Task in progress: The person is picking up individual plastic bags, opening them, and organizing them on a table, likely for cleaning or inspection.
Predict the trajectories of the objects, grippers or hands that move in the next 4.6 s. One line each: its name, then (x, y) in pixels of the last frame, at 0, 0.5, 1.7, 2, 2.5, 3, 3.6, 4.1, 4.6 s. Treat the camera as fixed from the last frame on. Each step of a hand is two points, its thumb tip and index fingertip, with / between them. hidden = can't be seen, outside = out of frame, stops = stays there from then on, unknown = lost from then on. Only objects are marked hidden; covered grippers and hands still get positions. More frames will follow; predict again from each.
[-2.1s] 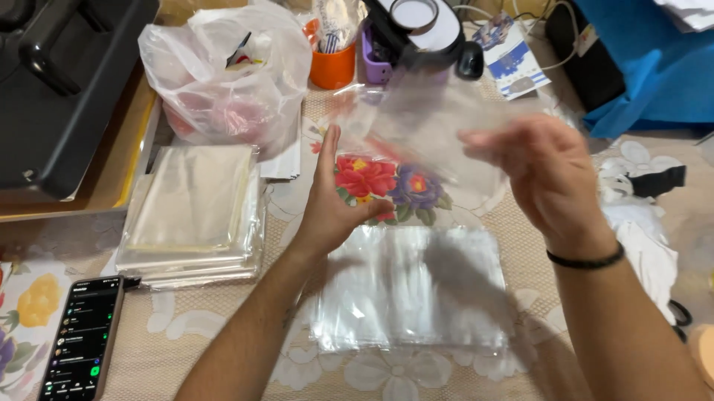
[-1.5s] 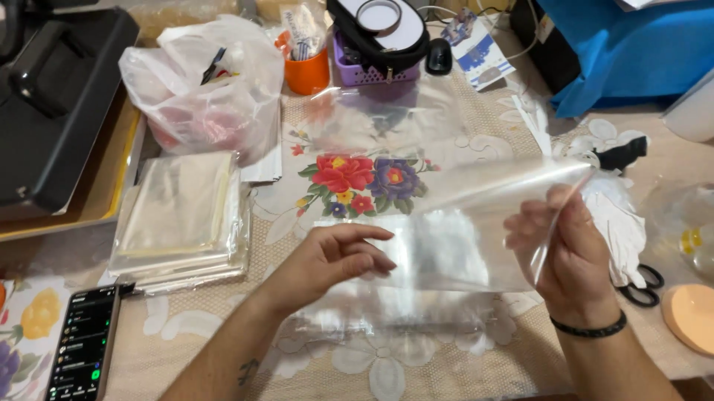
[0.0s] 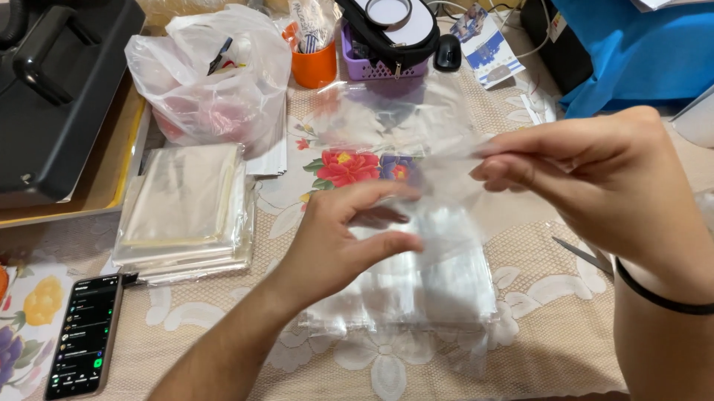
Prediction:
clear plastic bag: (446, 206) (403, 267) (396, 273) hidden hidden hidden hidden hidden hidden
clear plastic bag: hidden (394, 119) (381, 117) (379, 226) (396, 268) (381, 270) (381, 270) hidden hidden
clear plastic bag: hidden hidden hidden (385, 111) (385, 111) (385, 113) (380, 133) (389, 263) (366, 263)
left hand: (418, 247)/(415, 200) (337, 243)/(334, 231) (320, 123)/(333, 144) (344, 190)/(341, 179) (342, 261)/(337, 226) (318, 247)/(320, 233) (300, 228)/(325, 231) (338, 263)/(331, 231) (329, 256)/(334, 246)
right hand: (488, 176)/(479, 154) (482, 236)/(477, 233) (385, 139)/(388, 134) (404, 253)/(397, 241) (378, 317)/(381, 284) (374, 147)/(381, 147) (402, 191)/(400, 190) (377, 316)/(376, 313) (433, 277)/(434, 266)

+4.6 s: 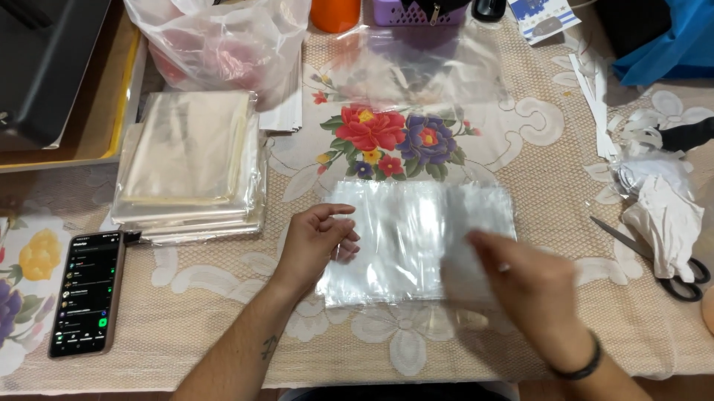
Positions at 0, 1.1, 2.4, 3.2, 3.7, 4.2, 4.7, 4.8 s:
clear plastic bag: (415, 67) (407, 70) (427, 214) (430, 236) (419, 236) (419, 236) hidden hidden
clear plastic bag: hidden hidden (422, 108) (422, 108) (400, 114) (409, 69) (433, 229) (427, 229)
left hand: (352, 223)/(357, 212) (348, 215)/(339, 189) (383, 188)/(380, 165) (369, 217)/(360, 216) (346, 202)/(326, 194) (373, 261)/(374, 207) (372, 254)/(382, 221) (361, 239)/(375, 211)
right hand: (469, 252)/(471, 241) (397, 93)/(402, 86) (410, 220)/(411, 189) (499, 220)/(505, 193) (437, 131)/(463, 92) (473, 52)/(475, 54) (522, 183)/(524, 170) (507, 194)/(511, 180)

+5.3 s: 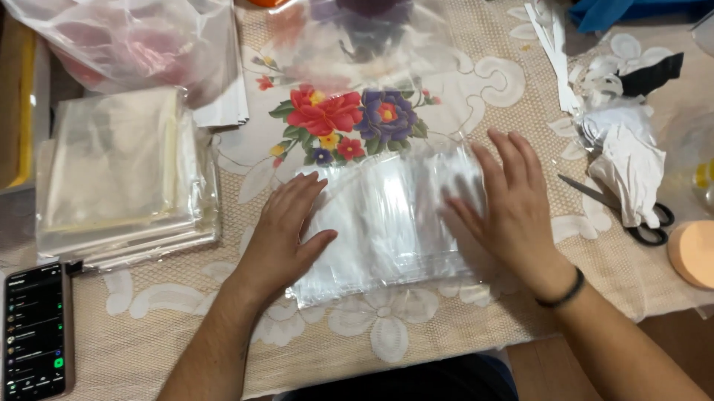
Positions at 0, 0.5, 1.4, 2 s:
clear plastic bag: hidden (400, 264) (390, 267) (400, 305)
left hand: (334, 235)/(324, 181) (402, 197)/(388, 125) (428, 301)/(462, 217) (406, 295)/(442, 246)
right hand: (446, 198)/(470, 149) (442, 321)/(457, 287) (427, 364)/(431, 315) (492, 385)/(471, 367)

